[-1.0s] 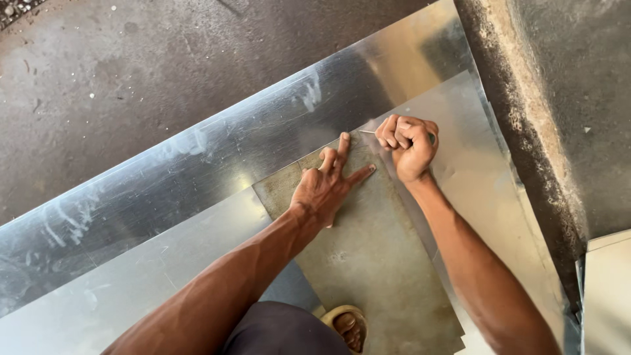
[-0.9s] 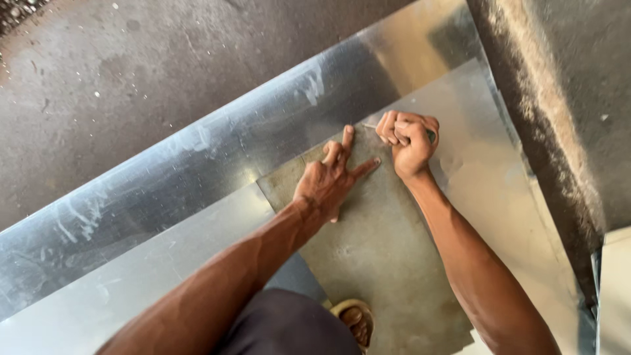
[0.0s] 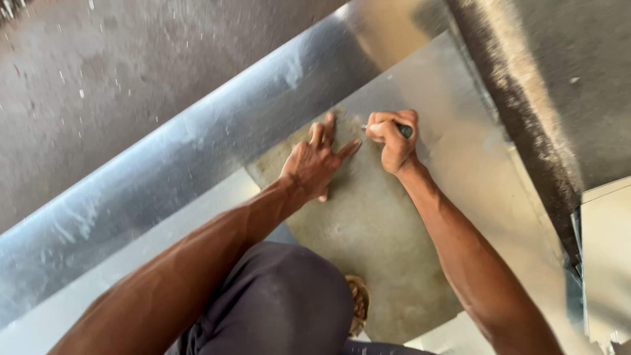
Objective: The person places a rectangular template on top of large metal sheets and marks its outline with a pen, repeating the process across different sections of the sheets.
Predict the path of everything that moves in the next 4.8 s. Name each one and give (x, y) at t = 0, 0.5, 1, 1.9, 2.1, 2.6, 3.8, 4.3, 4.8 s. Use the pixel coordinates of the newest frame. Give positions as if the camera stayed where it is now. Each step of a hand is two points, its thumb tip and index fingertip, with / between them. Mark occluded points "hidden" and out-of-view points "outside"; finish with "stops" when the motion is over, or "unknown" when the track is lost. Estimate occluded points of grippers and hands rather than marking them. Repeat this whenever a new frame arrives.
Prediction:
rectangular olive metal template: (357, 227) (357, 227) (357, 227) (357, 227) (357, 227) (357, 227) (357, 227) (522, 184) (454, 182)
green-handled scribing pen: (392, 129) (413, 191) (490, 322) outside outside outside (482, 318) (537, 344) (470, 304)
left hand: (319, 202)/(358, 141) (391, 252)/(416, 229) (426, 303)/(465, 295) (425, 319)/(465, 301) (421, 315)/(459, 297) (405, 344)/(447, 316) (334, 142)/(376, 108) (391, 85)/(409, 95) (359, 101)/(362, 92)
right hand: (376, 122)/(378, 136) (398, 189)/(409, 202) (489, 314)/(483, 322) (492, 351)/(484, 353) (485, 353)/(475, 350) outside (460, 310)/(474, 302) (545, 341)/(544, 343) (461, 296)/(479, 294)

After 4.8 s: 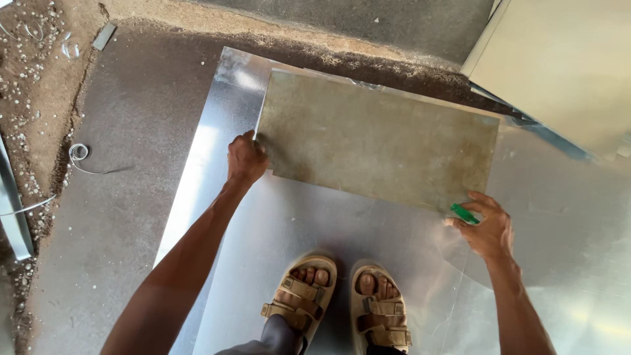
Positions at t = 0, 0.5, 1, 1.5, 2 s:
rectangular olive metal template: (377, 141) (374, 138) (376, 135) (376, 129) (363, 132)
green-handled scribing pen: (465, 215) (487, 189) stops
left hand: (256, 148)/(254, 141) (248, 136)/(250, 141) (259, 140)/(256, 132) (256, 127)/(253, 120) (255, 135)/(251, 126)
right hand: (454, 215)/(464, 202) (470, 189)/(481, 192) (477, 194)/(489, 192) stops

